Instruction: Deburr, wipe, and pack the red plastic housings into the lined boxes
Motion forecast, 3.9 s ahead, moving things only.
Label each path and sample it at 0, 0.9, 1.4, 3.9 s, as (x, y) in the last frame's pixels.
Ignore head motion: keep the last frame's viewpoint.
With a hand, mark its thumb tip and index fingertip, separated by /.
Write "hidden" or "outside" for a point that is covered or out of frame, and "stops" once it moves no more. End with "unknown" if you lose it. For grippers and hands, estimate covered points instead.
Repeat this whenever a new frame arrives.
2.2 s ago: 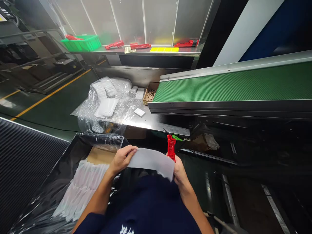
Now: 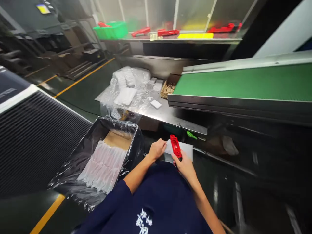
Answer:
red plastic housing: (176, 149) (182, 159) (179, 162) (126, 149)
white foam sleeve: (181, 150) (181, 142) (179, 151) (125, 150)
left hand: (165, 145)/(167, 145) (177, 153)/(180, 152) (174, 156)/(175, 157) (115, 144)/(124, 154)
right hand: (171, 154)/(172, 153) (183, 156)/(184, 151) (179, 157)/(173, 158) (122, 154)/(130, 164)

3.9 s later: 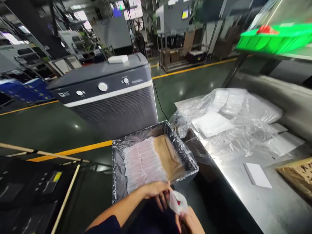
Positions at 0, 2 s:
red plastic housing: (178, 203) (168, 156)
white foam sleeve: (178, 202) (169, 157)
left hand: (172, 182)/(171, 199) (164, 154)/(166, 151)
right hand: (173, 206)/(172, 231) (174, 207)/(169, 208)

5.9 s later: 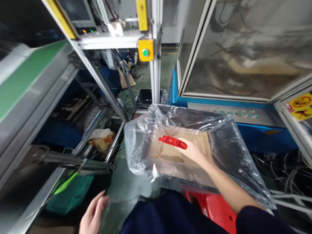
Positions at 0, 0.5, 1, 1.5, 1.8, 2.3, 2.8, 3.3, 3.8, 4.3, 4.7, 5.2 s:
red plastic housing: (173, 142) (134, 192) (132, 205) (128, 211) (112, 224) outside outside (83, 158) (72, 137) (66, 125) (67, 123) (66, 121)
left hand: (105, 192)/(109, 188) (134, 222)/(138, 189) (137, 225)/(137, 195) outside/(136, 196) outside/(122, 206) outside (41, 233)/(78, 204) (79, 151)/(98, 152) (67, 128)/(90, 129) (63, 121)/(81, 119) (64, 119)/(82, 118) (63, 124)/(74, 116)
right hand: (176, 147)/(175, 142) (147, 178)/(142, 165) (142, 190)/(142, 191) (135, 184)/(131, 188) (120, 198)/(118, 204) outside (48, 228)/(58, 193) (82, 152)/(88, 141) (71, 129)/(85, 115) (62, 120)/(74, 108) (61, 118)/(76, 107) (59, 123)/(72, 110)

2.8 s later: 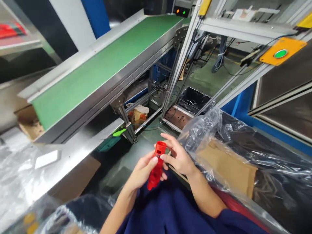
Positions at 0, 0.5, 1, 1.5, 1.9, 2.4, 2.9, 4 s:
red plastic housing: (157, 166) (171, 122) (177, 100) (179, 88) (176, 87) (178, 85) (181, 87) (167, 92)
left hand: (157, 159)/(165, 154) (175, 114)/(177, 123) (181, 91)/(184, 101) (180, 84)/(183, 89) (177, 83)/(180, 88) (175, 86)/(178, 84) (178, 86)/(182, 88) (162, 97)/(167, 102)
right hand: (160, 158)/(159, 137) (174, 116)/(173, 110) (182, 94)/(187, 87) (184, 83)/(189, 77) (181, 80)/(185, 77) (179, 84)/(183, 78) (182, 86)/(186, 83) (173, 87)/(177, 83)

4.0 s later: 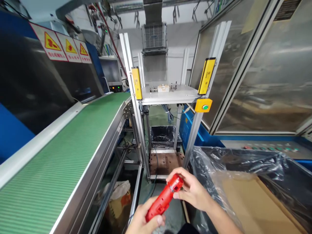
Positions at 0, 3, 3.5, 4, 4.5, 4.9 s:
red plastic housing: (164, 199) (163, 87) (164, 87) (163, 85) stops
right hand: (173, 199)/(169, 180) (160, 86)/(162, 85) (161, 86)/(163, 85) (167, 84)/(163, 84) (167, 87)/(163, 87) (166, 86)/(162, 86)

